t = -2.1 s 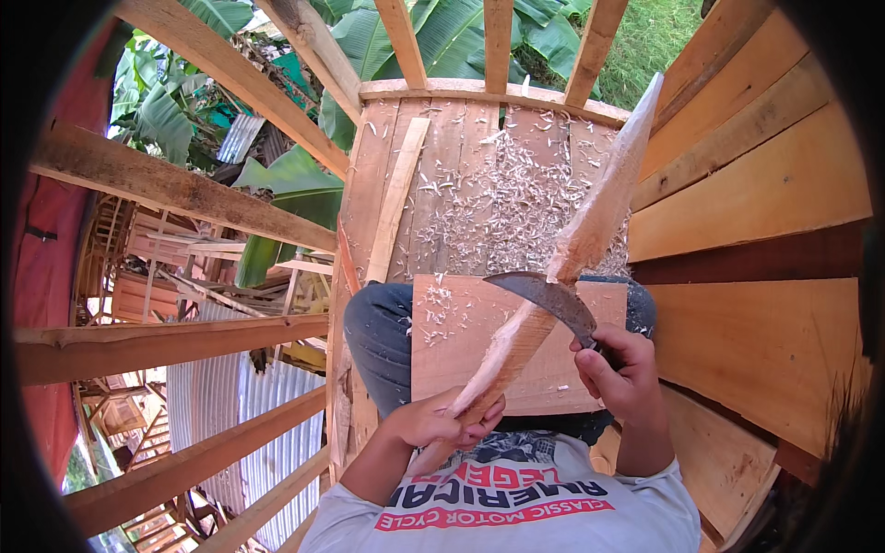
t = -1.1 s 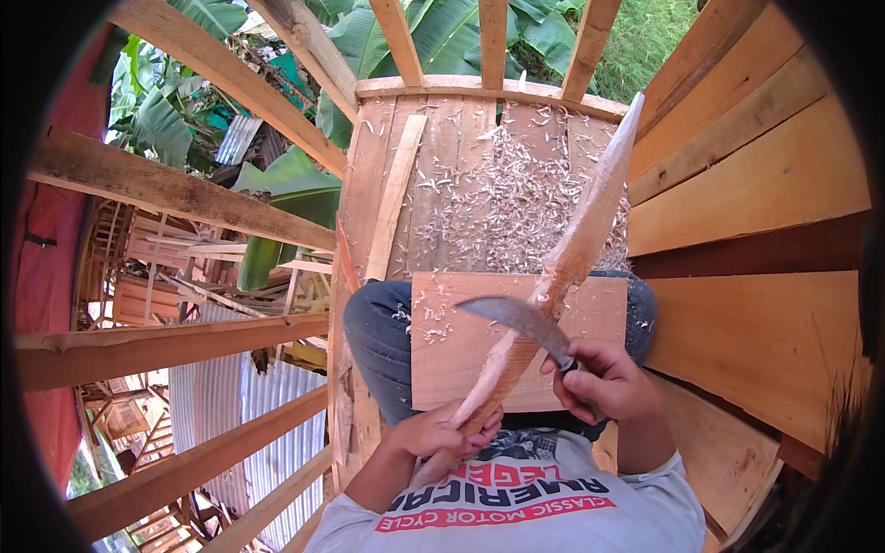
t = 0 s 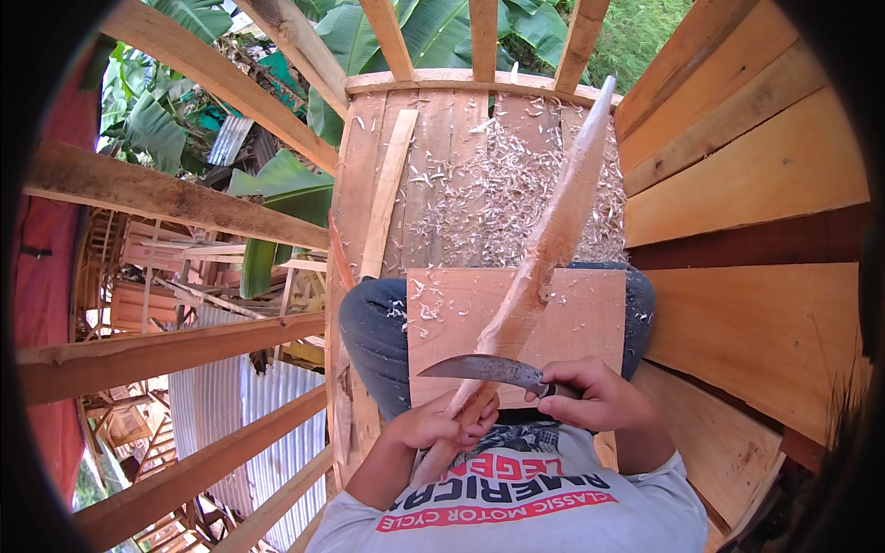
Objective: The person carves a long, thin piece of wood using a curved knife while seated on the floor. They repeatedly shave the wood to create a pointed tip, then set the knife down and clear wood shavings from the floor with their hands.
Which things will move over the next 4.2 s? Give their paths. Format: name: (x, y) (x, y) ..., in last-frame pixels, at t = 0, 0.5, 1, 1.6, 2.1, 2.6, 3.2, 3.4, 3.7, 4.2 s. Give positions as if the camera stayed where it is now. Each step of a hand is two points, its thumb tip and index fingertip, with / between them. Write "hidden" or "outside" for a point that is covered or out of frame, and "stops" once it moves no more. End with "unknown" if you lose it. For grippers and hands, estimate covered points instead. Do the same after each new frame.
long pointed piece of wood: (531, 286) (531, 289) (543, 298) (554, 295) (533, 284) (534, 290) (537, 296) (534, 296) (530, 293) (540, 284)
curved knife: (506, 372) (526, 324) (518, 356) (549, 308) (530, 307) (520, 336) (527, 328) (545, 321) (530, 339) (534, 326)
left hand: (465, 440)/(486, 415) (460, 443)/(486, 419) (462, 448)/(488, 427) (465, 449)/(492, 425) (464, 445)/(485, 419) (463, 446)/(483, 422) (465, 450)/(485, 427) (463, 452)/(482, 428) (470, 438)/(483, 417) (476, 414)/(478, 390)
right hand: (563, 367)/(558, 365) (558, 357)/(549, 352) (549, 381)/(543, 376) (569, 340)/(574, 337) (537, 368)/(542, 359) (553, 369)/(552, 362) (555, 367)/(554, 362) (571, 356)/(571, 355) (552, 372)/(556, 371) (542, 359)/(544, 358)

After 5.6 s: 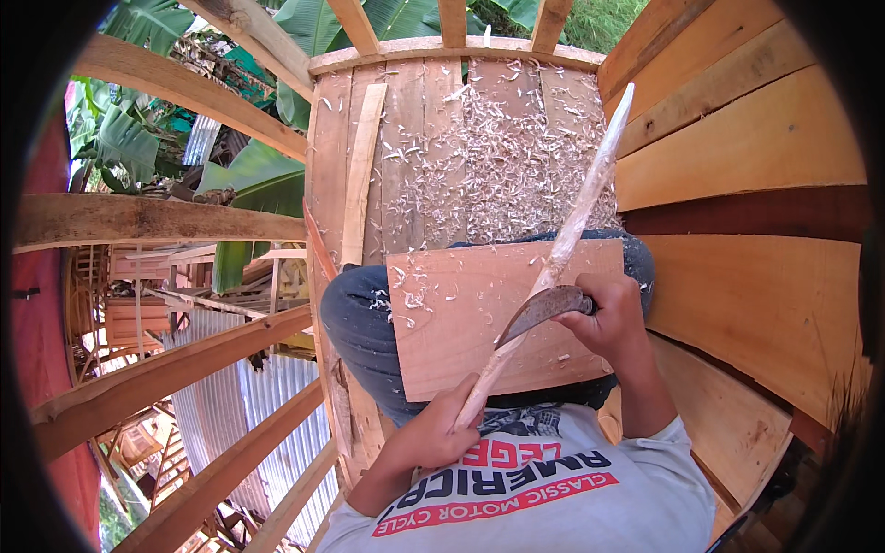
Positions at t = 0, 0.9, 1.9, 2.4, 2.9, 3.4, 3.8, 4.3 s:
long pointed piece of wood: (548, 276) (501, 251) (541, 195) (582, 229) (560, 233) (547, 239) (561, 233) (553, 231)
curved knife: (550, 303) (551, 289) (569, 301) (572, 314) (568, 300) (606, 255) (559, 312) (561, 311)
left hand: (476, 433)/(480, 406) (462, 388)/(445, 359) (487, 343)/(445, 313) (513, 368)/(482, 335) (496, 379)/(463, 352) (495, 387)/(461, 358) (492, 372)/(459, 342) (494, 384)/(464, 351)
right hand: (542, 320)/(582, 305) (548, 301)/(580, 293) (549, 319)/(557, 311) (568, 333)/(581, 317) (558, 320)/(598, 306) (599, 273)/(626, 279) (551, 330)/(578, 321) (560, 329)/(590, 318)

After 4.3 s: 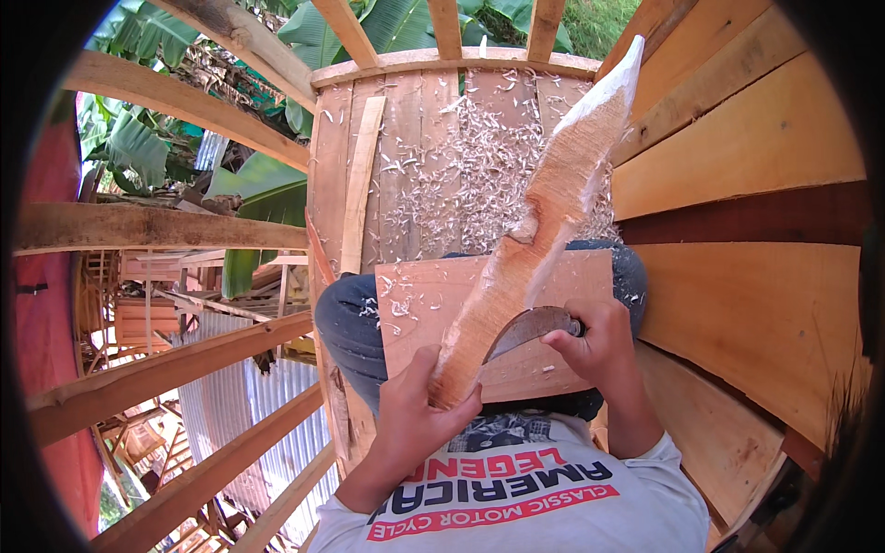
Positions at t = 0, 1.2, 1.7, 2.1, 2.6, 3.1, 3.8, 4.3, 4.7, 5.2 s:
long pointed piece of wood: (534, 242) (485, 227) (567, 245) (565, 260) (567, 245) (588, 265) (580, 274) (579, 274) (578, 280) (589, 276)
curved knife: (541, 321) (541, 314) (564, 313) (557, 318) (585, 268) (619, 262) (608, 265) (607, 268) (607, 275) (616, 280)
left hand: (474, 391)/(444, 358) (481, 379)/(466, 342) (492, 392)/(467, 356) (487, 395)/(460, 361) (505, 382)/(475, 344) outside/(575, 501) outside outside outside (527, 384)/(499, 316)
right hand: (535, 338)/(573, 328) (533, 329)/(553, 333) (562, 323)/(577, 318) (553, 331)/(583, 321) (570, 295)/(571, 296) (571, 290)/(580, 271) (566, 292)/(568, 295) (566, 295)/(566, 299) (565, 294)/(566, 302) (572, 302)/(576, 304)

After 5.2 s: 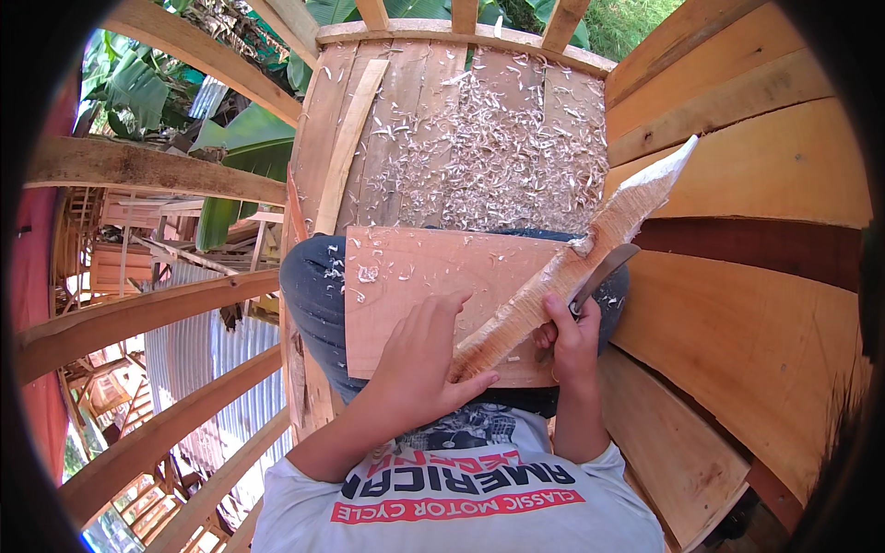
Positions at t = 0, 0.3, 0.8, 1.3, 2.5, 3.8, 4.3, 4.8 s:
long pointed piece of wood: (570, 270) (576, 248) (509, 203) (438, 161) (515, 224) (546, 240) (543, 245) (536, 242)
curved knife: (597, 278) (594, 267) (541, 298) (487, 287) (483, 305) (518, 324) (567, 266) (538, 292)
left hand: (490, 371)/(470, 296) (487, 362)/(463, 306) (464, 338)/(442, 291) (405, 309)/(391, 277) (440, 350)/(441, 300) (451, 382)/(468, 327) (460, 386)/(452, 362) (448, 405)/(447, 383)
right hand: (548, 293)/(552, 296) (536, 287)/(538, 284) (520, 306)/(501, 318) (471, 323)/(471, 320) (481, 322)/(527, 321) (512, 334)/(567, 332) (554, 277)/(589, 286) (527, 303)/(576, 304)

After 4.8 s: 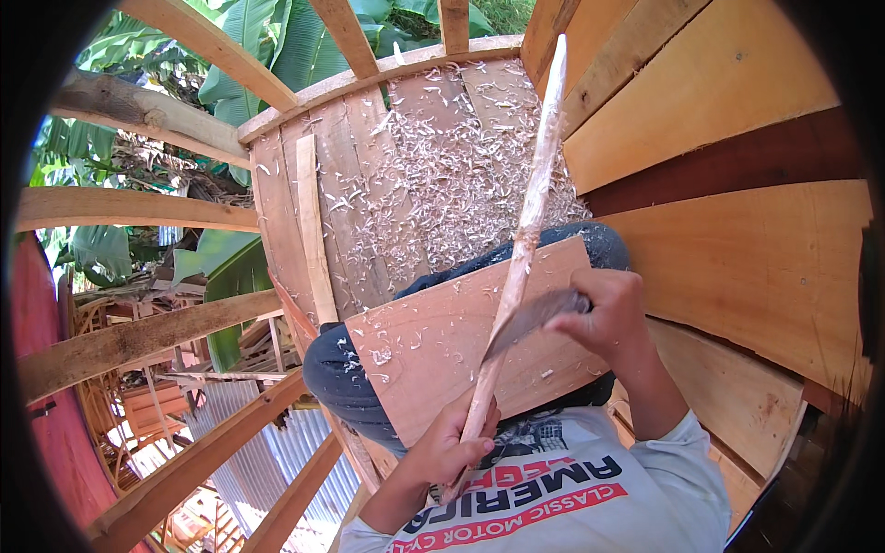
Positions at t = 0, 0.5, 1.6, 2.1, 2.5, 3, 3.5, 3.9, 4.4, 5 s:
long pointed piece of wood: (520, 263) (514, 266) (539, 278) (526, 277) (541, 274) (505, 259) (537, 267) (542, 276) (502, 272) (501, 263)
curved knife: (541, 311) (515, 347) (559, 282) (541, 298) (555, 287) (503, 348) (549, 286) (552, 293) (506, 323) (609, 177)
left hand: (499, 448)/(492, 426) (492, 449)/(483, 424) (509, 456)/(490, 435) (504, 450)/(491, 426) (501, 444)/(493, 384) (479, 434)/(480, 395) (491, 451)/(485, 430) (502, 458)/(485, 433) (488, 445)/(471, 425) (477, 427)/(458, 379)
right hand: (533, 328)/(582, 304) (513, 367)/(564, 334) (551, 302)/(607, 277) (531, 320)/(583, 291) (538, 310)/(594, 286) (498, 368)/(542, 332) (539, 304)/(590, 276) (547, 301)/(598, 282) (503, 337)/(546, 308) (603, 200)/(607, 240)

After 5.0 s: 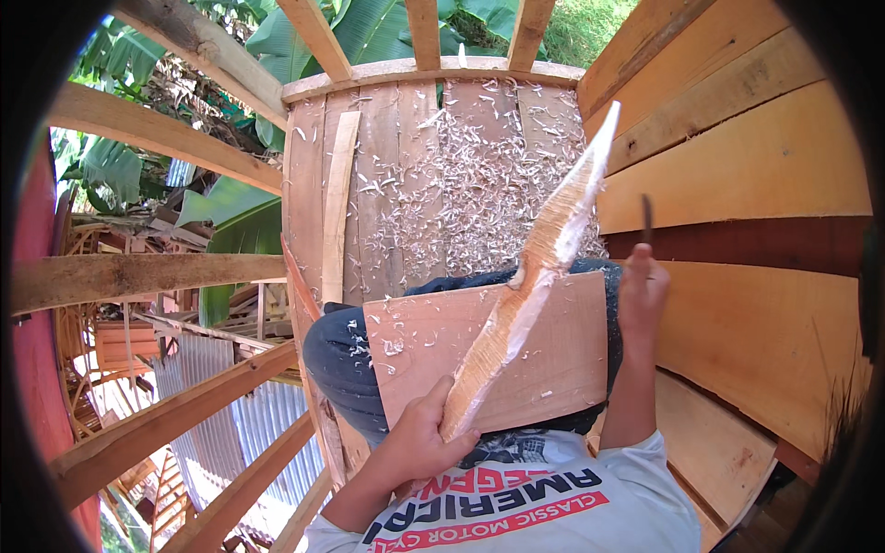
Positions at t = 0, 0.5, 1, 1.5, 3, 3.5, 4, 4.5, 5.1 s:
long pointed piece of wood: (532, 282) (549, 249) (566, 268) (535, 299) (516, 325) (536, 332) (523, 305) (522, 386) (501, 389)
curved knife: (647, 228) (595, 272) (604, 297) (571, 321) (526, 377) (545, 367) (576, 357) (630, 282) (628, 279)
left hand: (477, 433)/(464, 384) (496, 397)/(462, 349) (499, 384)/(467, 358) (500, 413)/(491, 393) (492, 451)/(498, 451) (501, 445)/(491, 452) (481, 431)/(465, 429) (464, 484)/(450, 470) (426, 475)/(407, 462)
right hand: (639, 247)/(630, 284) (569, 312)/(560, 310) (552, 322)/(556, 321) (522, 355)/(514, 345) (523, 396)/(565, 364) (533, 386)/(564, 361) (569, 379)/(587, 359) (625, 302)/(621, 313) (626, 293)/(634, 316)

